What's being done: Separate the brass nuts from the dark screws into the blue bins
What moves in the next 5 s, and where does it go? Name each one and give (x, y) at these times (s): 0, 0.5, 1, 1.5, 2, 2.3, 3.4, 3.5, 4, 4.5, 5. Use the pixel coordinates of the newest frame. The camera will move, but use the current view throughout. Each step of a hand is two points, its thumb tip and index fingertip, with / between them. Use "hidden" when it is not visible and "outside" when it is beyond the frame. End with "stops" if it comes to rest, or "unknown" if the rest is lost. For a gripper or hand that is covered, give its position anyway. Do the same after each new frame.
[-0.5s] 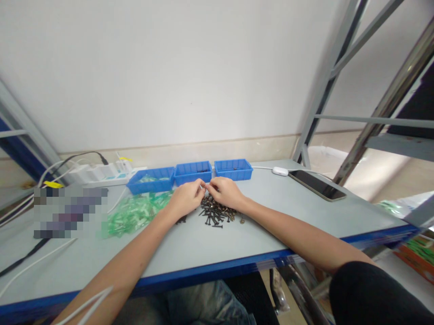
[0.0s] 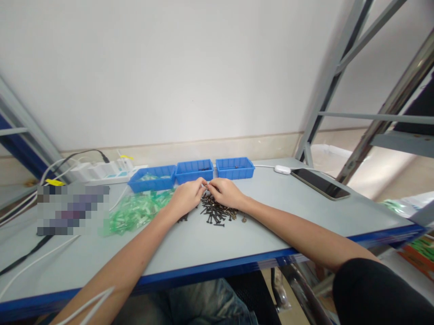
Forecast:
right hand: (208, 186)/(211, 194) (208, 186)/(210, 194) (209, 186)/(207, 183) (209, 187)/(207, 187) (209, 184)/(209, 189) (210, 185)/(210, 190) (209, 185)/(209, 190) (210, 186)/(207, 186) stops

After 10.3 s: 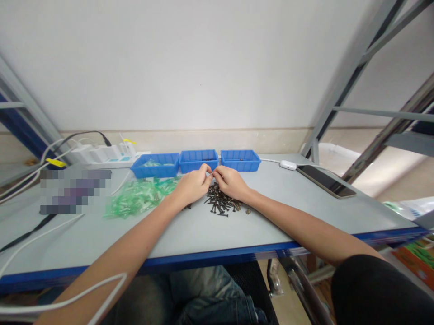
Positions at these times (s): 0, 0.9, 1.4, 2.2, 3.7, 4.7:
small brass nut: (212, 172) (212, 174) (212, 173) (247, 152) hidden (243, 159)
left hand: (211, 176)/(211, 173) (209, 173)/(207, 180) (211, 175)/(209, 179) (202, 182)/(204, 184) (205, 182)/(204, 184) (210, 175)/(209, 173)
right hand: (214, 173)/(215, 180) (213, 176)/(211, 179) (213, 173)/(216, 180) (246, 152)/(246, 150) (212, 179)/(212, 179) (213, 176)/(212, 177)

